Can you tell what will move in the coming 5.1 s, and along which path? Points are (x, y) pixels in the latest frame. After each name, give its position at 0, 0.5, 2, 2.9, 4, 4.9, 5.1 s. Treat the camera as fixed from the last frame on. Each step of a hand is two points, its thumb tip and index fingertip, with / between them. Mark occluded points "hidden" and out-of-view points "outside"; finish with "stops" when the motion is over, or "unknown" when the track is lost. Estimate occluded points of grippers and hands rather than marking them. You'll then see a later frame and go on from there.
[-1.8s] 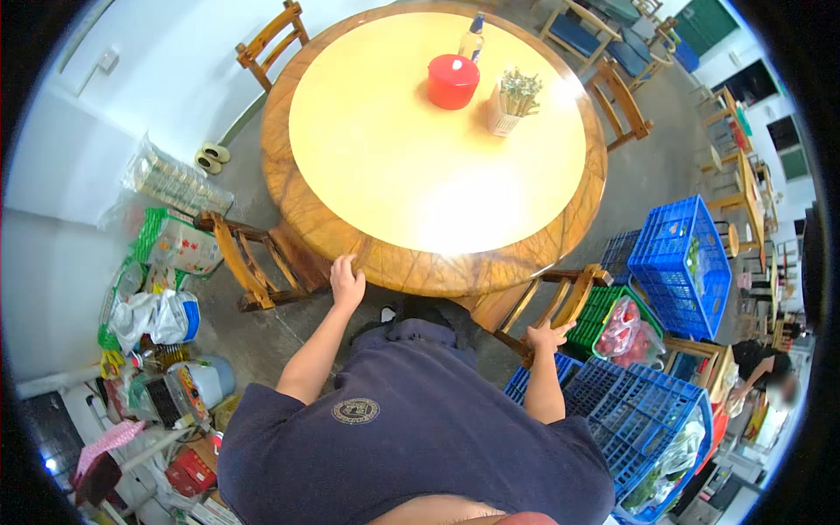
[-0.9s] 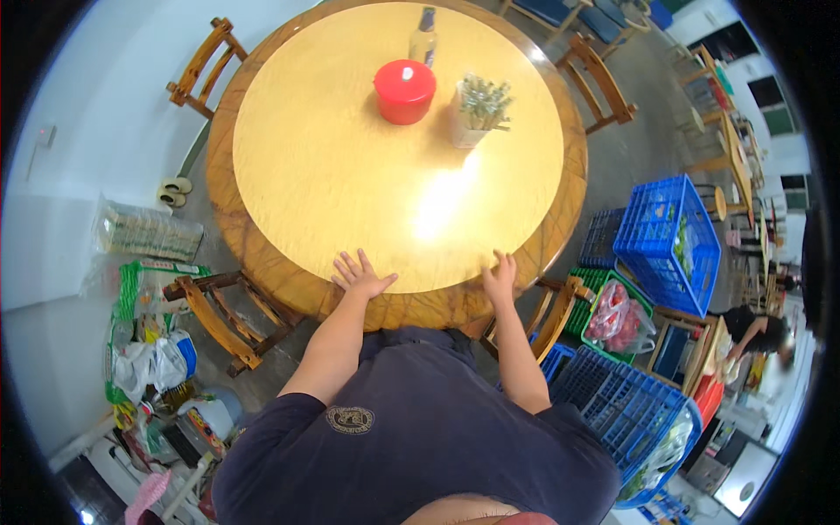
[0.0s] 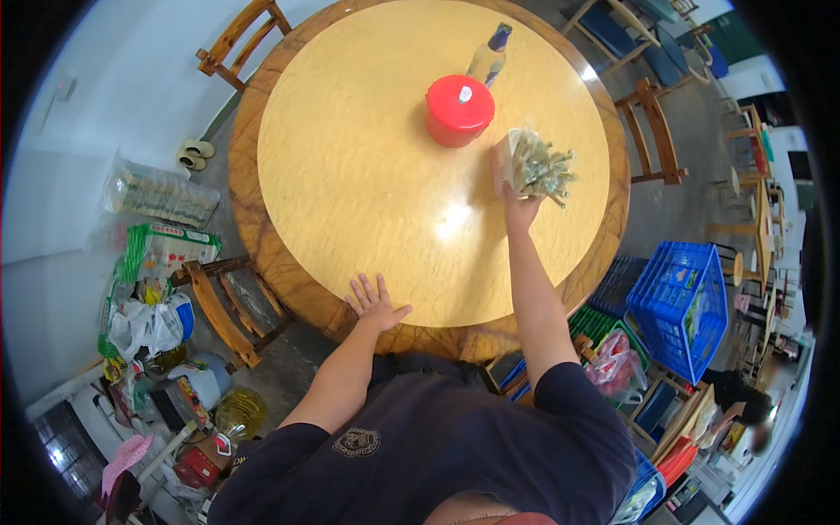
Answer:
clear plastic chopstick holder: (514, 168) (468, 265) (450, 281) (449, 276) stops
small bunch of wrapped chopsticks: hidden hidden hidden (461, 382) (398, 265) (428, 291) (428, 291)
large bunch of wrapped chopsticks: (541, 168) (485, 292) (475, 306) (469, 294) (463, 299) (479, 312) (471, 301)
left hand: (411, 308)/(377, 275) (412, 308)/(377, 271) (467, 333)/(461, 312) (453, 341)/(455, 341) (375, 226)/(367, 217) (485, 341)/(482, 287) (478, 323)/(478, 284)
right hand: (507, 182)/(541, 180) (465, 301)/(472, 291) (452, 320)/(462, 302) (449, 322)/(464, 303) (454, 320)/(461, 309) (457, 317)/(466, 306) (451, 320)/(461, 313)

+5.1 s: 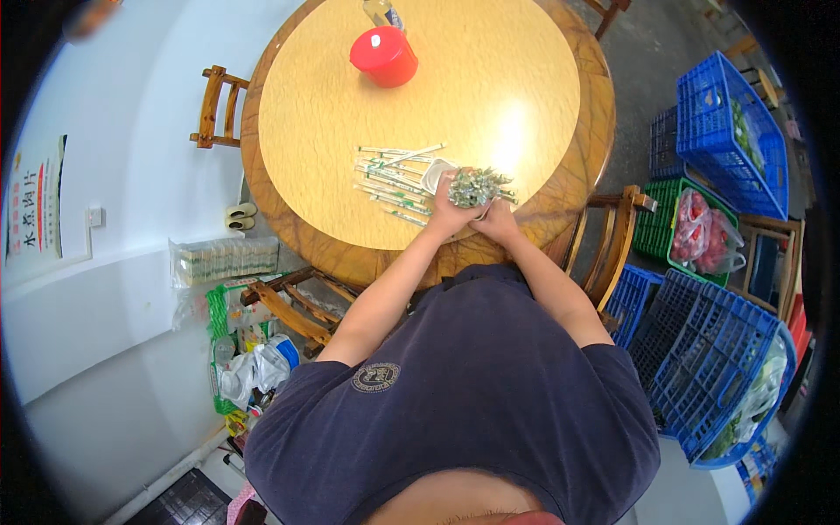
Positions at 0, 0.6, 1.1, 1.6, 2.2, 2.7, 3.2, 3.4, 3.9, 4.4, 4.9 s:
clear plastic chopstick holder: (450, 186) (470, 198) (465, 194) (455, 191) stops
large bunch of wrapped chopsticks: (472, 189) (440, 177) (374, 182) (389, 173) (397, 175) stops
handful of wrapped chopsticks: hidden (498, 175) (485, 184) stops
wrapped pair of chopsticks: hidden hidden hidden (540, 186) (540, 186) (540, 186) (540, 186) (540, 186) (537, 198) (527, 202) (528, 227)
left hand: (485, 203)/(464, 167) (466, 189)/(455, 171) (351, 170)/(363, 158) (373, 159)/(377, 156) (413, 217)/(398, 209) (455, 242)/(454, 220) (447, 248)/(441, 243) (439, 253)/(433, 248) (428, 257)/(427, 247) (431, 257)/(427, 245) (435, 232)/(431, 218)
right hand: (470, 219)/(481, 211) (468, 219)/(474, 198) (473, 223)/(480, 204) (469, 221)/(474, 205) (477, 224)/(480, 206) (525, 198)/(534, 171) (528, 204)/(531, 184) (528, 205)/(532, 183) (529, 215)/(532, 193) (530, 224)/(534, 219) (539, 245)/(535, 232)

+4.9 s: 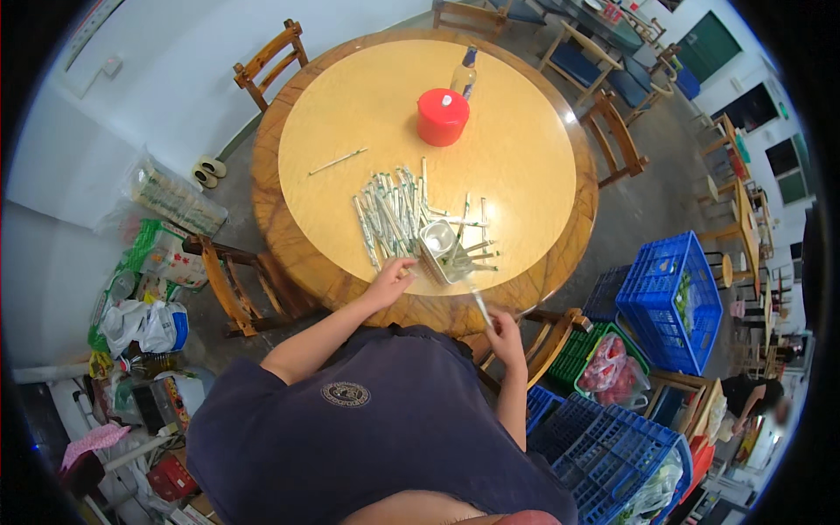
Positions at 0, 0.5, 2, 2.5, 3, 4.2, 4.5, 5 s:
handful of wrapped chopsticks: (471, 256) (471, 256) (463, 258) (466, 248) (375, 210) (376, 224) hidden hidden
wrapped pair of chopsticks: (482, 308) (465, 325) (525, 295) (520, 315) (490, 275) hidden hidden hidden
left hand: (413, 276)/(414, 263) (448, 317)/(454, 311) (455, 290)/(443, 238) (479, 258)/(468, 246) (385, 205)/(389, 211) (395, 240)/(379, 227) (394, 306)/(382, 302) (386, 311)/(379, 308)
right hand: (492, 323)/(492, 312) (479, 341)/(476, 325) (561, 310)/(570, 303) (552, 326)/(560, 319) (513, 276)/(517, 267) (460, 306)/(464, 296) (455, 308)/(460, 297) (450, 308)/(457, 297)

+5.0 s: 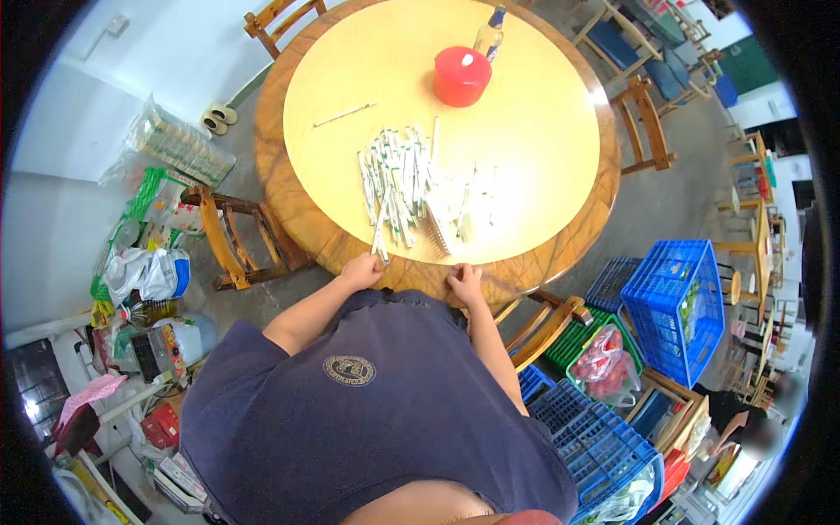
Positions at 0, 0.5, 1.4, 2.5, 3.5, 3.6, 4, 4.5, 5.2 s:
wrapped pair of chopsticks: (379, 228) (380, 223) (381, 224) (369, 231) (510, 270) (511, 268) (472, 215) (464, 213) (464, 213)
left hand: (381, 274)/(375, 269) (382, 272)/(375, 267) (381, 268)/(376, 260) (339, 270)/(327, 264) (430, 292)/(430, 285) (432, 292)/(432, 284) (427, 289)/(426, 283) (380, 260)/(380, 257) (329, 143)/(328, 127)
right hand: (449, 277)/(457, 267) (449, 276)/(457, 265) (442, 284)/(450, 277) (362, 261)/(375, 233) (518, 276)/(527, 268) (520, 274)/(529, 266) (480, 220)/(486, 206) (473, 254)/(480, 237) (441, 260)/(456, 241)

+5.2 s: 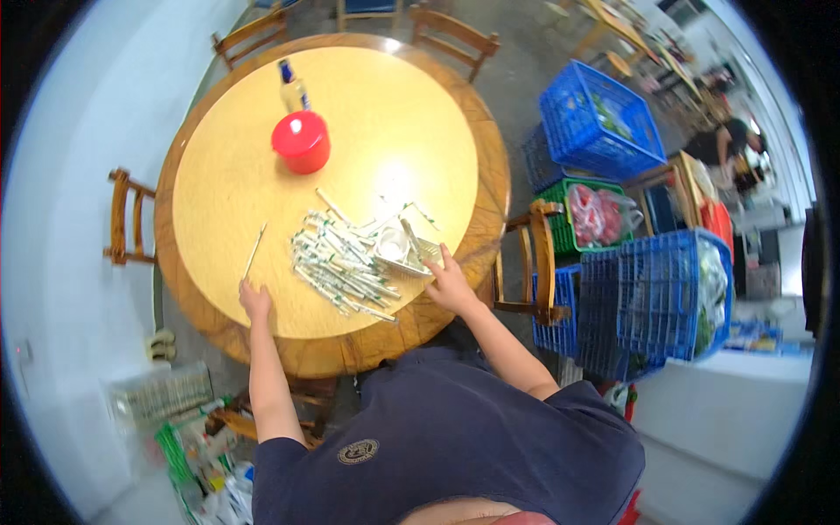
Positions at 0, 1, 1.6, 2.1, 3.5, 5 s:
wrapped pair of chopsticks: (253, 253) (412, 284) (420, 234) hidden hidden hidden
wrapped pair of chopsticks: hidden hidden hidden (371, 297) (456, 294) (469, 242)
left hand: (263, 286)/(250, 276) (417, 318)/(413, 310) (374, 305)/(365, 294) (382, 298)/(377, 296) (455, 310)/(448, 296) (391, 298)/(384, 290)
right hand: (431, 283)/(426, 260) (405, 291)/(399, 279) (420, 249)/(417, 231) (466, 281)/(463, 270) (452, 281)/(446, 267) (462, 248)/(457, 238)

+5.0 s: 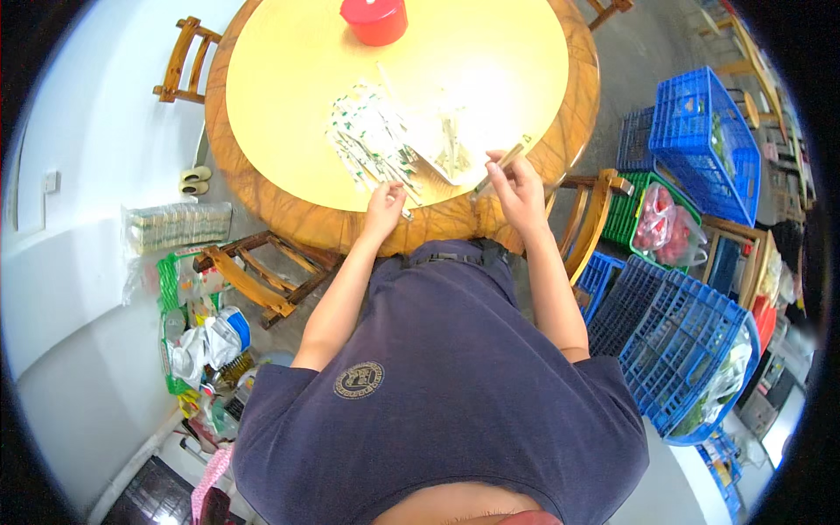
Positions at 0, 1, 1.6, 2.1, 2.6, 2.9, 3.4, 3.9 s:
wrapped pair of chopsticks: hidden hidden (375, 186) (425, 171) (481, 156) (517, 152) (450, 128) hidden
left hand: (406, 194)/(403, 183) (404, 206)/(400, 196) (391, 201)/(383, 201) (407, 228)/(399, 227) (412, 206)/(407, 194) (403, 214)/(396, 208) (394, 215)/(388, 214) (398, 234)/(391, 234)
right hand: (489, 167)/(490, 154) (471, 193)/(472, 179) (463, 198)/(461, 187) (444, 193)/(441, 180) (470, 161)/(463, 153) (504, 152)/(495, 144) (460, 151)/(460, 136) (461, 185)/(461, 169)

